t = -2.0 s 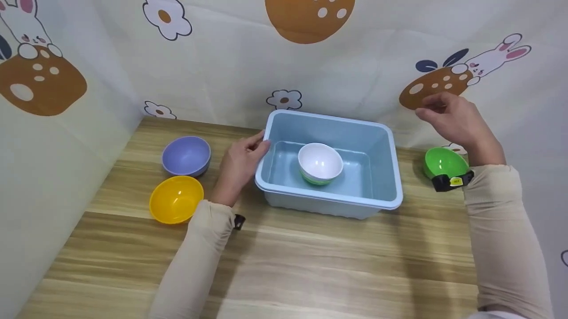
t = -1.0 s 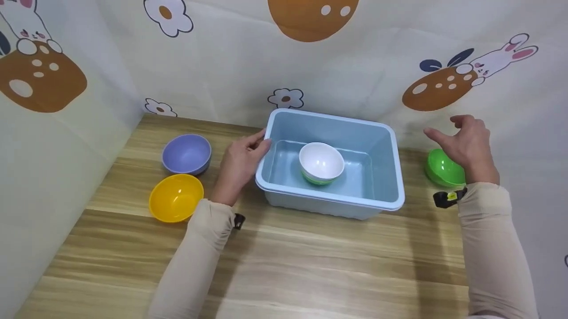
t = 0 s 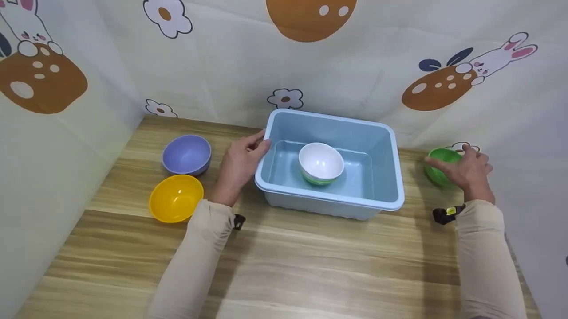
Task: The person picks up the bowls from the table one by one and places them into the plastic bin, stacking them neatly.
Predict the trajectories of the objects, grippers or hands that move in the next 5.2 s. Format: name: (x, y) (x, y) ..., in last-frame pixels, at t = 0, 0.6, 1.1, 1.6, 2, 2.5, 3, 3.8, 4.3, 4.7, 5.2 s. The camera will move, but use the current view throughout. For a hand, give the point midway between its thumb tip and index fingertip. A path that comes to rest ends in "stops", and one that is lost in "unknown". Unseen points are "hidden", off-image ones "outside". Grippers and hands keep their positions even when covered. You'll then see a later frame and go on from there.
green plastic bowl: (445, 167) (443, 165) (444, 164) (447, 163) (448, 154) (448, 143) (448, 133) (422, 127) (397, 123) (387, 120) (369, 117)
right hand: (443, 155) (440, 163) (442, 165) (445, 163) (444, 153) (444, 140) (442, 131) (414, 125) (391, 120) (380, 117) (361, 116)

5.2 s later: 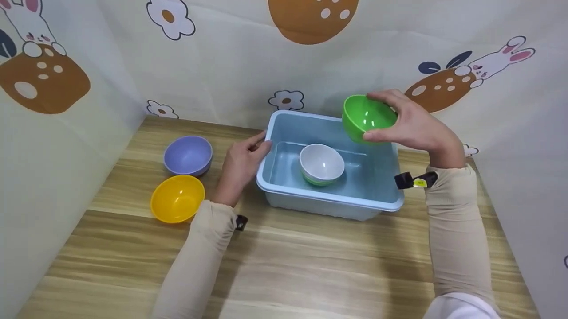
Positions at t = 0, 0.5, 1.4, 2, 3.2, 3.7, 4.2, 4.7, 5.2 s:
green plastic bowl: (369, 119) (347, 121) (325, 135) (320, 146) (318, 156) (318, 159) stops
right hand: (361, 117) (339, 123) (318, 137) (314, 148) (312, 159) (314, 162) (313, 163) (314, 163) (319, 139)

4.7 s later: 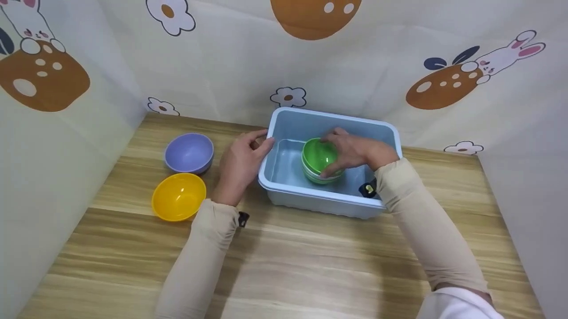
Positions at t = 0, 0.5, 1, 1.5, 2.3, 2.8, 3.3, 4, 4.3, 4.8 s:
yellow plastic bowl: (178, 197) (178, 197) (178, 197) (178, 197) (178, 197) (178, 197) (184, 193) (185, 191) (186, 189) (197, 169)
left hand: (267, 138) (264, 133) (233, 138) (208, 156) (197, 172) (192, 183) (189, 187) (188, 189) (189, 186) (197, 165)
right hand: (317, 160) (322, 136) (364, 110) (389, 128) (390, 137) stops

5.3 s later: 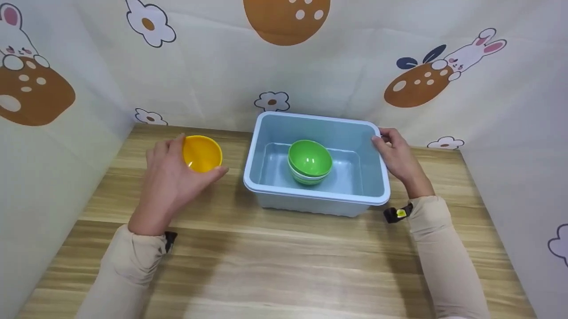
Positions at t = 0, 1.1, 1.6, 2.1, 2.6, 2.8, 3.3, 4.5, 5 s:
yellow plastic bowl: (198, 157) (238, 125) (264, 113) (280, 104) (301, 104) (311, 105) (329, 118) (321, 146) (315, 153)
left hand: (201, 154) (241, 127) (268, 117) (283, 106) (305, 108) (313, 109) (332, 122) (326, 153) (321, 160)

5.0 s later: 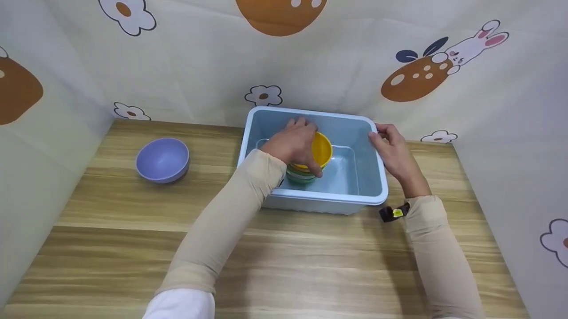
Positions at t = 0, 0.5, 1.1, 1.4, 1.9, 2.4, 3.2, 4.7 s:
left hand: (316, 157) (314, 161) (315, 161) (316, 158) (325, 133) (332, 110) (290, 83) (193, 102)

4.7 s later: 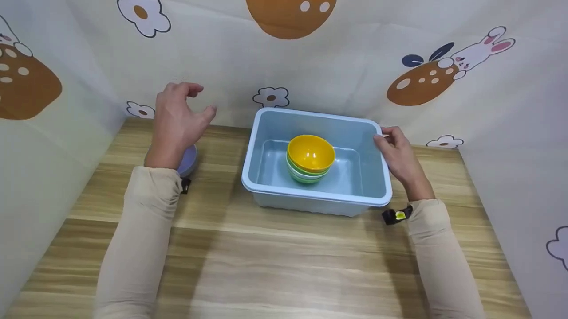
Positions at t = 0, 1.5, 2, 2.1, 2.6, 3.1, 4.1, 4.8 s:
purple plastic bowl: (179, 160) (179, 160) (177, 155) (177, 156) (177, 154) (174, 149) (192, 133) (216, 121)
left hand: (203, 101) (179, 144) (178, 151) (178, 152) (179, 153) (175, 146) (196, 130) (220, 115)

